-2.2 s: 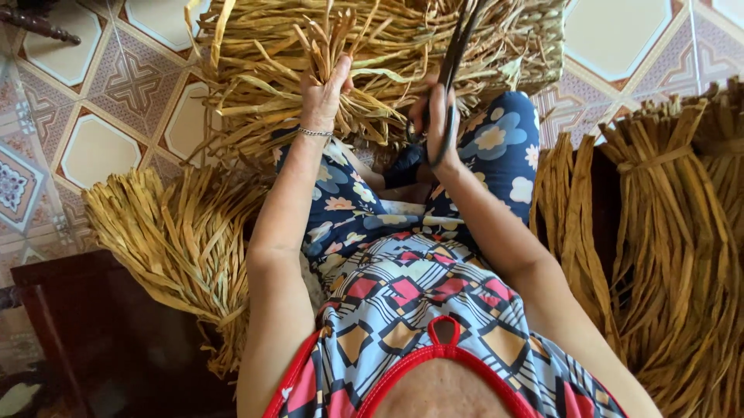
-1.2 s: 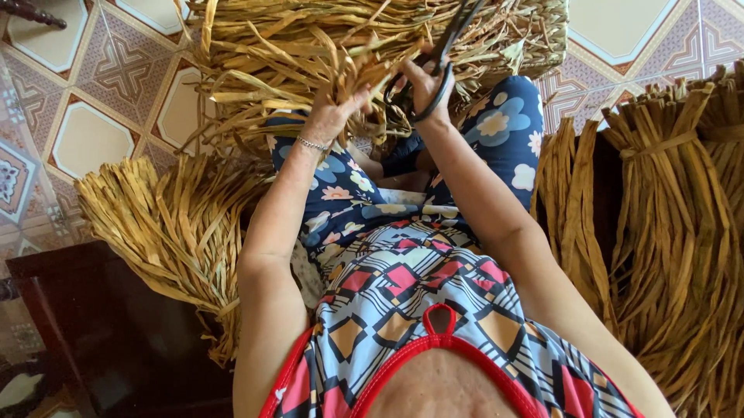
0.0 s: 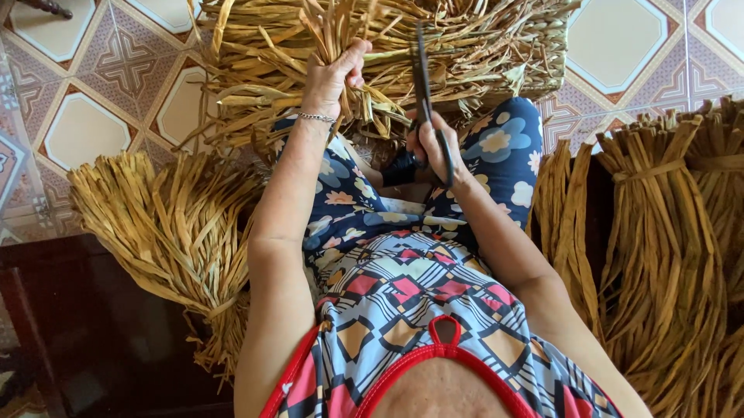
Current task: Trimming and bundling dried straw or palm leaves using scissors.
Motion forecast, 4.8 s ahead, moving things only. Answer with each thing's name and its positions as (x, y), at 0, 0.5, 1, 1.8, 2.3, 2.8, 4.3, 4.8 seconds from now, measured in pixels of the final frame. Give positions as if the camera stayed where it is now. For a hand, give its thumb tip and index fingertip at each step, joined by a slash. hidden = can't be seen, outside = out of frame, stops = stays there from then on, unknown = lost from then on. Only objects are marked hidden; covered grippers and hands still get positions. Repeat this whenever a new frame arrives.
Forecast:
black scissors: (425, 110) (427, 104) (484, 98) (473, 90) (456, 78) (424, 75) (443, 102) (424, 101)
handful of dried straw: (337, 56) (362, 67) (358, 54) (367, 47) (350, 59) (331, 58) (266, 55) hidden
left hand: (361, 47)/(365, 54) (387, 73)/(385, 76) (379, 50)/(378, 63) (385, 40)/(383, 48) (375, 59)/(376, 59) (359, 63)/(356, 55) (200, 7)/(222, 18) unknown
right hand: (424, 124)/(410, 114) (432, 107)/(411, 114) (491, 100)/(459, 100) (478, 93)/(446, 101) (438, 74)/(434, 71) (394, 95)/(406, 73) (442, 92)/(429, 109) (421, 93)/(414, 117)

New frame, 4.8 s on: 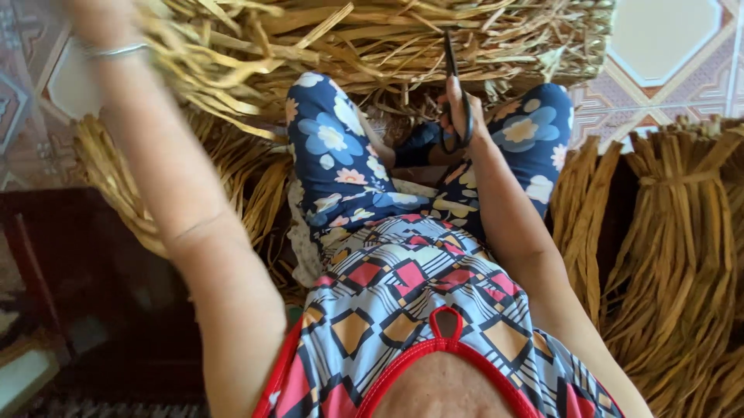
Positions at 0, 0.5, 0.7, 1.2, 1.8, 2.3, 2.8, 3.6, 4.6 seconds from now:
black scissors: (453, 86) (466, 87) (472, 90) (485, 81) (515, 73) (507, 74) (455, 88) (561, 86) (557, 41)
handful of dried straw: hidden hidden outside outside outside outside (417, 9) (467, 5) (451, 68)
right hand: (453, 77)/(440, 102) (468, 82)/(449, 101) (475, 85)/(453, 104) (491, 84)/(463, 89) (524, 77)/(489, 77) (512, 81)/(483, 79) (462, 95)/(439, 92) (580, 89)/(539, 79) (531, 31)/(551, 18)

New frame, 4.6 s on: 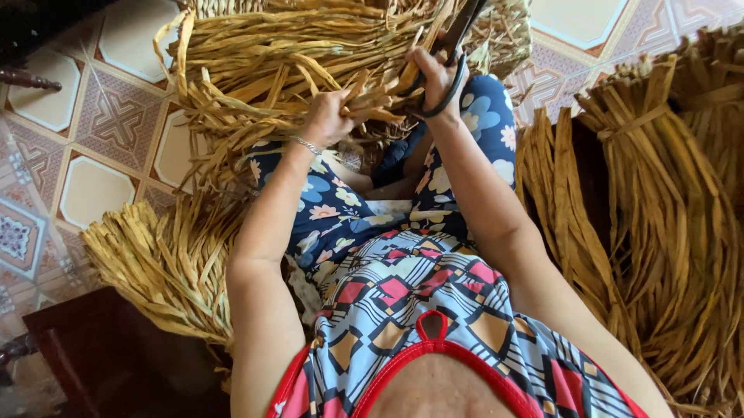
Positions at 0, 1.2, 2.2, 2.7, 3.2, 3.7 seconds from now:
black scissors: (448, 49) (390, 100) (441, 84) (406, 109) (404, 112) (410, 103)
handful of dried straw: (366, 100) (293, 41) (258, 75) hidden hidden hidden
handful of dried straw: hidden hidden hidden hidden (338, 48) (313, 53)
left hand: (354, 110)/(352, 99) (310, 35)/(321, 43) (252, 32)/(245, 42) unknown
right hand: (420, 48)/(435, 31) (386, 118)/(384, 99) (450, 86)/(421, 97) (404, 94)/(398, 125) (403, 103)/(397, 130) (413, 105)/(396, 114)

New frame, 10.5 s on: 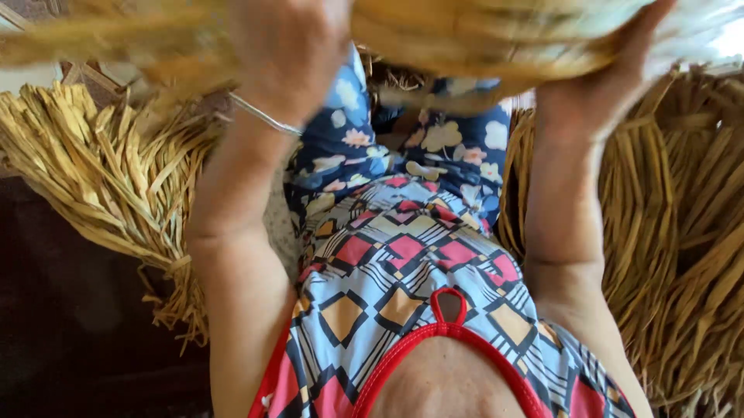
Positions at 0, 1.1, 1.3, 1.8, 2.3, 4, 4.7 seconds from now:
long loose straw bundle: (430, 35) (444, 120) (445, 119) (438, 118) (450, 121) (417, 110) (415, 95)
left hand: outside (443, 153)/(448, 149) (435, 153)/(439, 153) (371, 115)/(370, 95) (408, 90)/(412, 86) (346, 125)/(350, 110) (238, 54)/(239, 56)
right hand: (678, 13)/outside (597, 146)/(589, 133) (589, 156)/(583, 150) (578, 159)/(572, 152) (581, 167)/(560, 151) (394, 8)/(408, 23) (372, 131)/(354, 45)

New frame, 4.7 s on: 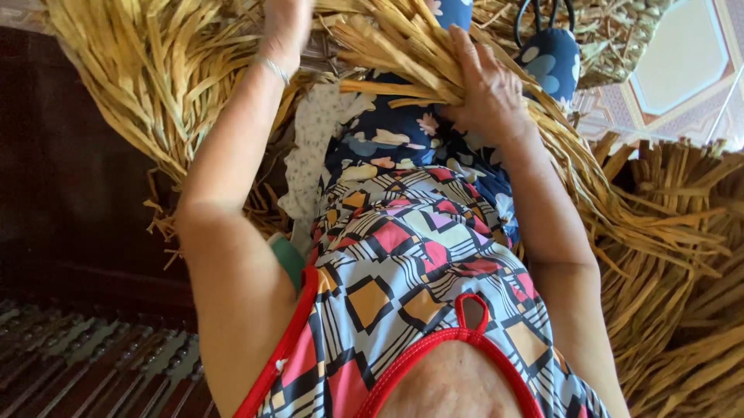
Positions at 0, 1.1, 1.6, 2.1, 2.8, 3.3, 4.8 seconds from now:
long loose straw bundle: (500, 99) (507, 114) (509, 115) (513, 114) (510, 101) (588, 117) (567, 121)
left hand: outside (402, 29)/(404, 2) (419, 65)/(417, 63) outside outside (531, 41)/outside outside
right hand: (441, 120)/(459, 27) (428, 137)/(465, 34) (427, 135)/(460, 37) (432, 137)/(466, 32) (475, 103)/(480, 33) (609, 60)/(558, 39) (540, 60)/outside

